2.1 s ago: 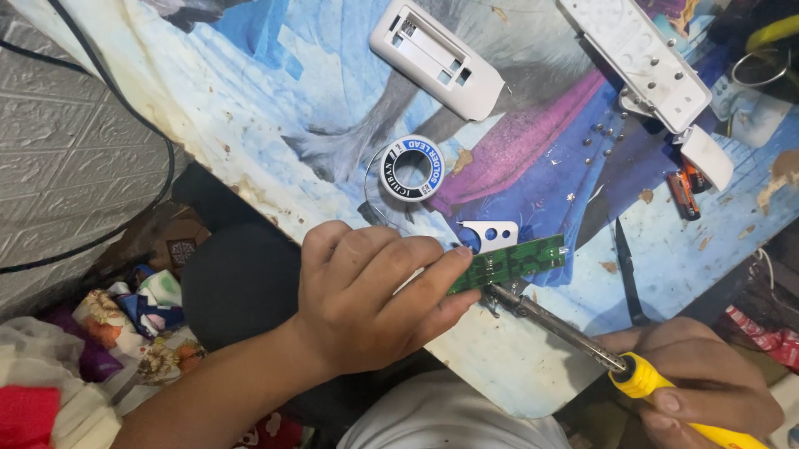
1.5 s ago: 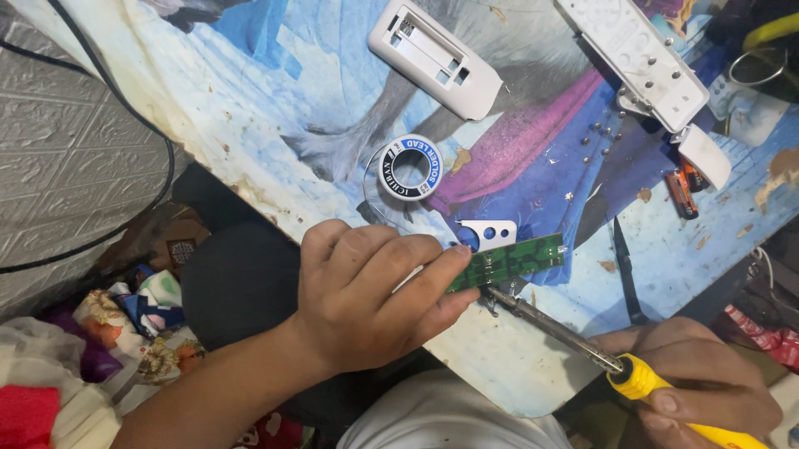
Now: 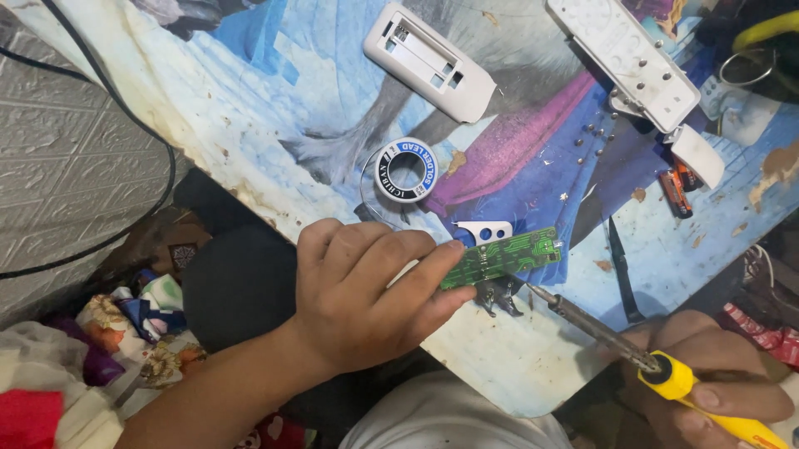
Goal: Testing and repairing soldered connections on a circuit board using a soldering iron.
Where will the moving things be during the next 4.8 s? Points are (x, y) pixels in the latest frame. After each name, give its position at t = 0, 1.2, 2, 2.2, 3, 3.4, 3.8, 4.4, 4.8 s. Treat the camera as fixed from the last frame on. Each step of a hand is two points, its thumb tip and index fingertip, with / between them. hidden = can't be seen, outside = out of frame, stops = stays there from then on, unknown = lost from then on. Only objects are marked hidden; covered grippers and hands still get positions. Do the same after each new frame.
yellow-handled soldering iron: (654, 365) (648, 364) (650, 355) (648, 353) (557, 418) (483, 397) (425, 372) (228, 151) (231, 108)
left hand: (477, 291)/(457, 252) (463, 270)/(452, 237) (415, 268)/(442, 258) (399, 262)/(421, 250) outside/(510, 438) outside (416, 433)/(422, 408) (238, 207)/(223, 185) (226, 165)/(202, 135)
right hand: (691, 398)/(700, 393) (680, 399)/(693, 394) (686, 392)/(689, 373) (682, 376)/(595, 363) outside (456, 446)/(478, 433) (540, 400)/(557, 386) (633, 301)/(662, 285) (615, 285)/(635, 268)

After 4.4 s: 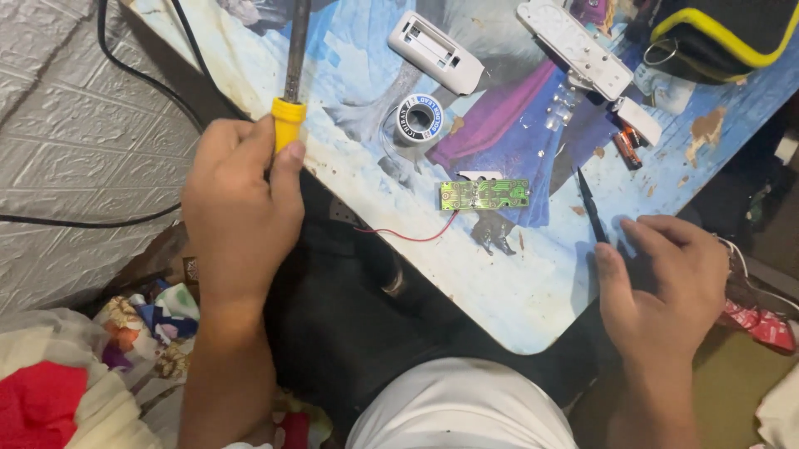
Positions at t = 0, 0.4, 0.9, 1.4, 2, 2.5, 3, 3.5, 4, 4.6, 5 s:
yellow-handled soldering iron: (290, 102) (289, 80) (281, 91) (284, 89) (291, 90) stops
black tweezers: (592, 212) (592, 212) (592, 212) (592, 212) (593, 209) (600, 241) (513, 240) (501, 239) stops
left hand: (291, 148)/(281, 133) (279, 125)/(265, 101) (275, 141)/(247, 96) (288, 142)/(242, 91) (471, 226)/(463, 186) (471, 210)/(471, 185) (479, 226)/(469, 199) (477, 231)/(466, 209) stops
right hand: (604, 240)/(625, 225) (588, 230)/(603, 216) (589, 227)/(603, 216) (586, 230)/(603, 216) (583, 213)/(603, 198) (598, 242)/(600, 239) (516, 249)/(508, 225) (508, 247)/(504, 227) (504, 252)/(500, 231) stops

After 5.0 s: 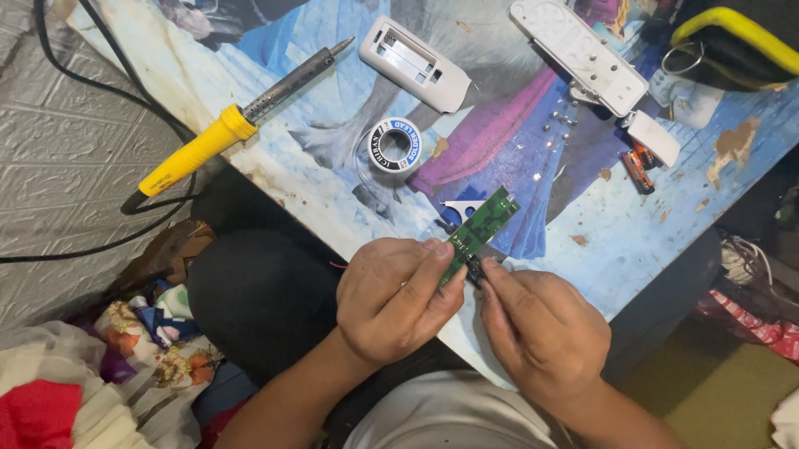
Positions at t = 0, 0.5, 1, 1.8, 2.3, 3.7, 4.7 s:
black tweezers: (482, 277) (481, 277) (550, 288) (517, 246) (519, 242) (488, 284) (492, 287)
left hand: (461, 268)/(445, 249) (462, 268)/(444, 248) (464, 274)/(439, 254) (448, 283)/(436, 272) (456, 283)/(440, 271) (459, 264)/(431, 237) (457, 267)/(432, 240)
right hand: (489, 288)/(488, 266) (488, 290)/(486, 262) (523, 295)/(526, 267) (463, 274)/(496, 259) (470, 275)/(500, 261) (482, 282)/(489, 272) (482, 284)/(492, 277)

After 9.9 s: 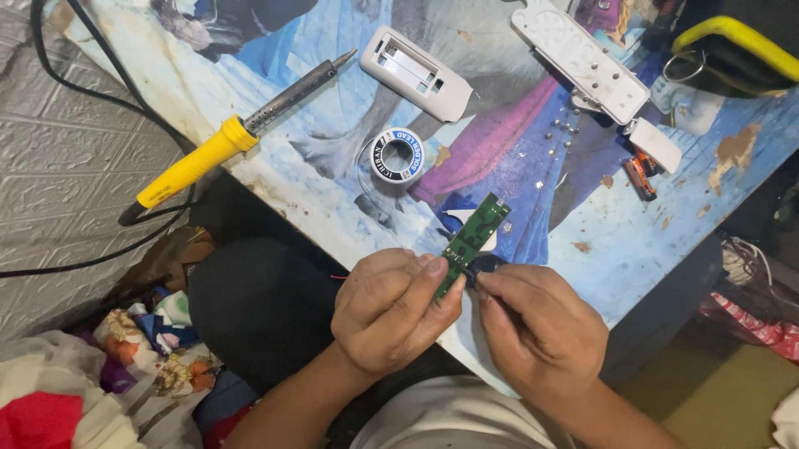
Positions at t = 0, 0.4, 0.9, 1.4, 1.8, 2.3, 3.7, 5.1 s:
black tweezers: (489, 293) (489, 292) (489, 292) (489, 293) (490, 294) (522, 323) (536, 301) (532, 290)
left hand: (459, 278)/(439, 263) (461, 278)/(440, 261) (460, 278)/(442, 262) (460, 277)/(441, 262) (459, 277)/(439, 259) (459, 282)/(436, 266) (469, 293)/(448, 281) (461, 291)/(454, 283)
right hand: (490, 295)/(484, 278) (490, 293)/(483, 279) (489, 293)/(482, 277) (489, 296)/(482, 278) (490, 297)/(484, 280) (495, 311)/(498, 307) (517, 289)/(510, 286) (511, 283)/(508, 268)

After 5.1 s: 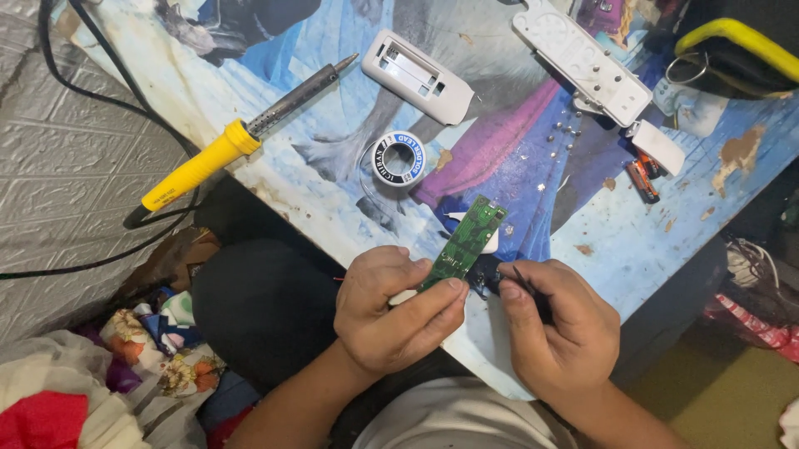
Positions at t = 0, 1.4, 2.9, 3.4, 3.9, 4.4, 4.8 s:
green circuit board: (463, 248) (496, 257) stops
black tweezers: (533, 293) (566, 210) stops
left hand: (462, 293)/(455, 285) (473, 268)/(465, 269) (478, 277)/(467, 272) (475, 277)/(465, 266) (476, 278)/(464, 264) (475, 279)/(467, 275) (475, 276)/(467, 274)
right hand: (512, 286)/(509, 271) (523, 283)/(559, 239) (540, 270)/(548, 249) (538, 271)/(548, 248) (539, 270)/(548, 249) (538, 276)/(544, 260) (548, 275)/(535, 264)

